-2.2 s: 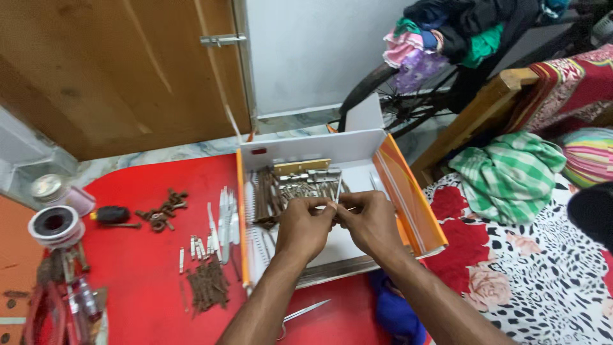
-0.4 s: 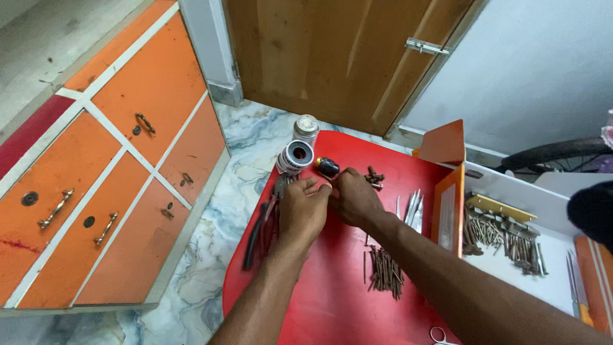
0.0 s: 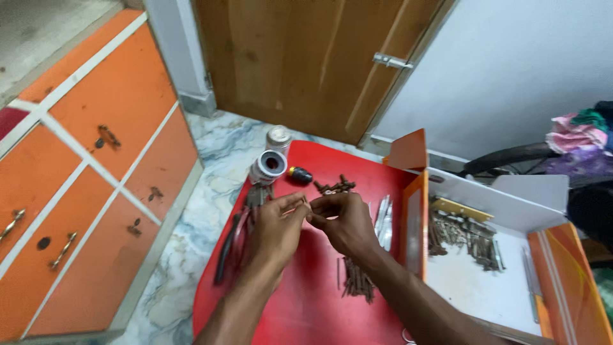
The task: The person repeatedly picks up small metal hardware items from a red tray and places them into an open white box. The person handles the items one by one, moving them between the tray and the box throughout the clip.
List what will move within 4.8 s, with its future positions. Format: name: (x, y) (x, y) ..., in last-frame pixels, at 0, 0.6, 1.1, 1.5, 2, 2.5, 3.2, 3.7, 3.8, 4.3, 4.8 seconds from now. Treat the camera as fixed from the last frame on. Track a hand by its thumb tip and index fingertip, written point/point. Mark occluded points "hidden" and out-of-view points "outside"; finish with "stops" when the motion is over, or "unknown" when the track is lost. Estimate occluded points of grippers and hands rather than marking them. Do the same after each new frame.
long rusty bolt: (308, 204) (492, 237) (528, 246) (509, 248) hidden hidden hidden hidden hidden hidden hidden
dark metal bolt: (276, 200) (276, 200) (276, 200) (276, 200) (276, 200) (283, 196) (295, 190) (319, 203) (326, 207) (347, 218) (399, 199)
left hand: (305, 206)/(298, 192) (482, 245)/(473, 230) (521, 256)/(505, 249) (507, 254)/(493, 251) (502, 224)/(485, 214) (345, 188)/(338, 182) (291, 187)/(297, 186) (357, 208)/(360, 210) (356, 214)/(356, 211) (340, 219)/(343, 229) (386, 203)/(384, 196)
right hand: (311, 216)/(315, 207) (473, 250)/(470, 240) (515, 263)/(513, 257) (497, 256)/(495, 253) (492, 233)/(486, 222) (345, 194)/(340, 187) (294, 192)/(296, 180) (378, 204)/(377, 201) (388, 212)/(384, 207) (354, 223)/(353, 218) (399, 223)/(405, 214)

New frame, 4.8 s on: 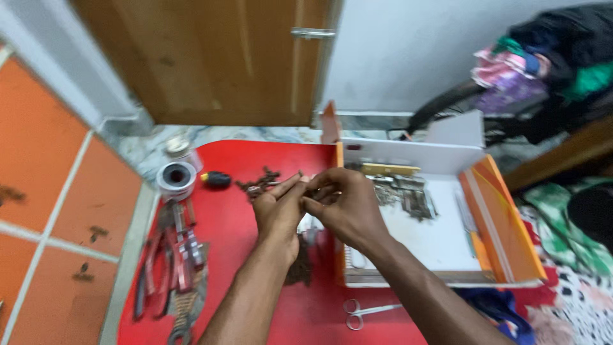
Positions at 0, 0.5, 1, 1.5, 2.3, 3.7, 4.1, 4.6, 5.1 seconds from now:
dark metal bolt: (303, 179) (449, 203) hidden hidden hidden hidden hidden hidden hidden
brown hex bolt: (191, 212) (191, 212) (191, 212) (191, 212) (182, 209) (437, 210) hidden hidden hidden
left hand: (301, 184)/(302, 177) (441, 209)/(439, 222) (438, 197)/(437, 204) (369, 164)/(365, 159) (168, 211)/(168, 205) (431, 208)/(431, 218) (423, 196)/(422, 200) (268, 190)/(274, 188) (176, 213)/(171, 210)
right hand: (307, 203)/(313, 192) (433, 216)/(430, 214) (429, 204)/(429, 201) (373, 168)/(369, 161) (198, 215)/(208, 207) (428, 213)/(422, 213) (422, 197)/(419, 194) (274, 193)/(273, 185) (195, 231)/(204, 223)

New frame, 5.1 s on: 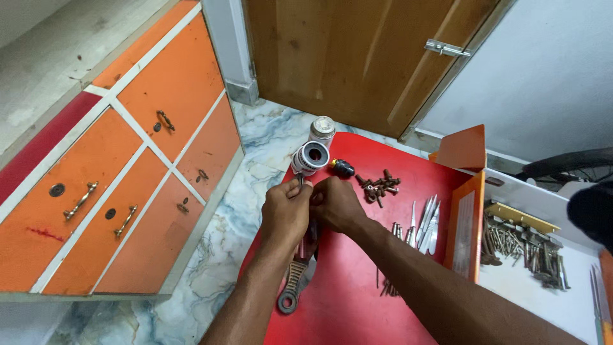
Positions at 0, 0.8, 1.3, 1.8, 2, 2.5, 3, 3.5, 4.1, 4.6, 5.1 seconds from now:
slim rusty screw: (310, 196) (315, 188) (436, 191) (560, 269) (565, 269) hidden hidden hidden hidden hidden hidden
small silver driver bit: (396, 242) (396, 242) (396, 242) (396, 242) (396, 242) (396, 242) (387, 233) (380, 225) (489, 219) (572, 282) (580, 281)
left hand: (308, 185)/(296, 181) (312, 186)/(307, 185) (429, 202)/(427, 198) (565, 285)/(556, 287) (578, 278)/(570, 278) (567, 253)/(559, 243) (422, 206)/(418, 202) (377, 227)/(375, 224) (474, 216)/(475, 210) (569, 283)/(557, 277) (585, 282)/(559, 267)
right hand: (308, 207)/(315, 202) (315, 193)/(321, 187) (438, 215)/(439, 201) (558, 284)/(549, 273) (564, 272)/(551, 264) (552, 255)/(545, 246) (425, 214)/(418, 206) (380, 235)/(384, 222) (482, 226)/(480, 215) (560, 288)/(555, 277) (566, 286)/(565, 277)

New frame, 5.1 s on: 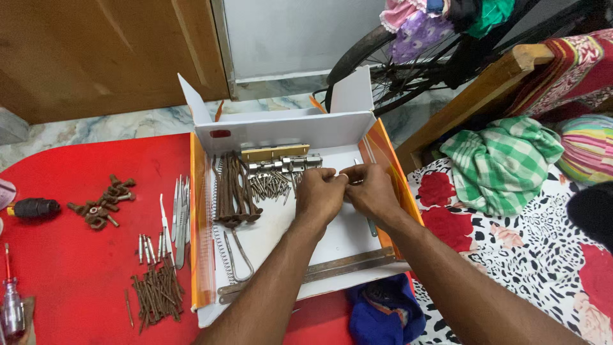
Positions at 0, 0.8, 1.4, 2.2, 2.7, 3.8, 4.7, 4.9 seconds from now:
small silver driver bit: (343, 178) (332, 184) (324, 188) (324, 188) hidden hidden hidden hidden
small silver driver bit: (141, 249) (141, 249) (152, 238) (164, 226) (251, 150) (332, 186) stops
small silver driver bit: (147, 250) (147, 250) (147, 250) (147, 250) (147, 250) (147, 250) (154, 235) (155, 232)
left hand: (343, 179)/(332, 173) (232, 176)/(236, 167) (151, 230)/(158, 227) (158, 226)/(168, 220) (248, 152)/(251, 149) (323, 167)/(328, 165) (136, 225)/(129, 244) (136, 220)/(132, 241)
right hand: (341, 187)/(344, 177) (240, 177)/(240, 168) (166, 231)/(170, 215) (157, 238)/(149, 220) (253, 163)/(253, 147) (345, 183)/(344, 169) (151, 236)/(161, 224) (165, 230)/(172, 220)

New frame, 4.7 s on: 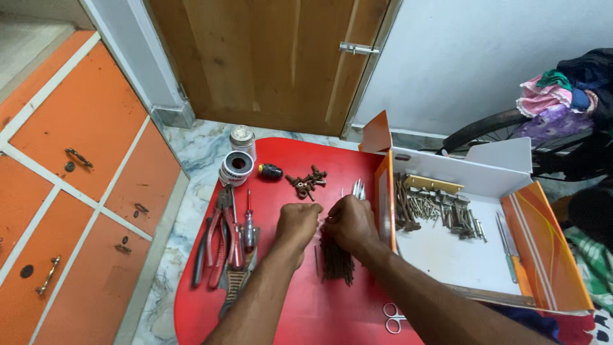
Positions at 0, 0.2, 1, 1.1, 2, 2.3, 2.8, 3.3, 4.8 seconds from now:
small silver driver bit: (329, 222) (326, 220) (479, 209) (498, 224) hidden hidden (485, 234) stops
small silver driver bit: (352, 232) (352, 232) (352, 232) (352, 232) (352, 232) (345, 225) (336, 217) (347, 189) hidden
left hand: (319, 210)/(314, 223) (323, 206)/(319, 221) (472, 210)/(465, 204) (495, 224)/(485, 220) (474, 194)/(460, 187) (381, 176)/(376, 171) (329, 208)/(329, 227) (339, 192)/(338, 181) (471, 196)/(462, 186)
right hand: (325, 222)/(334, 215) (331, 221)/(336, 215) (472, 212)/(468, 200) (492, 224)/(488, 211) (473, 213)/(469, 206) (389, 188)/(385, 179) (333, 224)/(335, 217) (347, 202)/(353, 178) (472, 212)/(467, 204)

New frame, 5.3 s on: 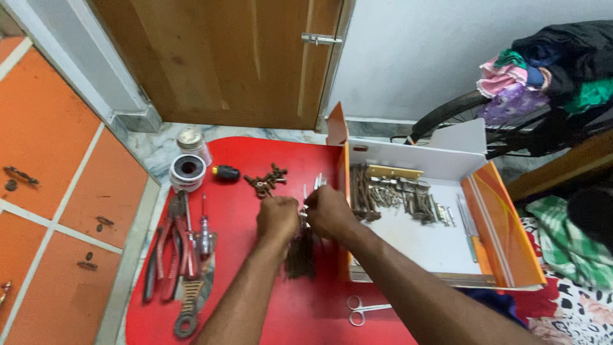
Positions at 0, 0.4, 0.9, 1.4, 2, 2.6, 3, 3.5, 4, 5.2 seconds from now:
small silver driver bit: hidden hidden (301, 210) (322, 173) (458, 218) (452, 216) (448, 215) (442, 213) hidden hidden
small silver driver bit: hidden hidden hidden hidden (290, 224) (290, 224) (290, 219) (291, 212) (344, 154) (449, 218)
left hand: (293, 202)/(296, 206) (297, 220)/(296, 226) (295, 213)/(294, 207) (316, 172)/(317, 169) (465, 221)/(442, 214) (419, 183)/(410, 179) (293, 193)/(295, 198) (289, 202)/(297, 211) (336, 159)/(329, 145) (448, 196)/(437, 190)
right hand: (307, 212)/(309, 203) (306, 219)/(309, 212) (305, 213)/(308, 207) (323, 183)/(324, 171) (451, 223)/(453, 217) (418, 183)/(418, 178) (301, 207)/(303, 195) (291, 218)/(297, 211) (341, 165)/(346, 155) (449, 207)/(448, 202)

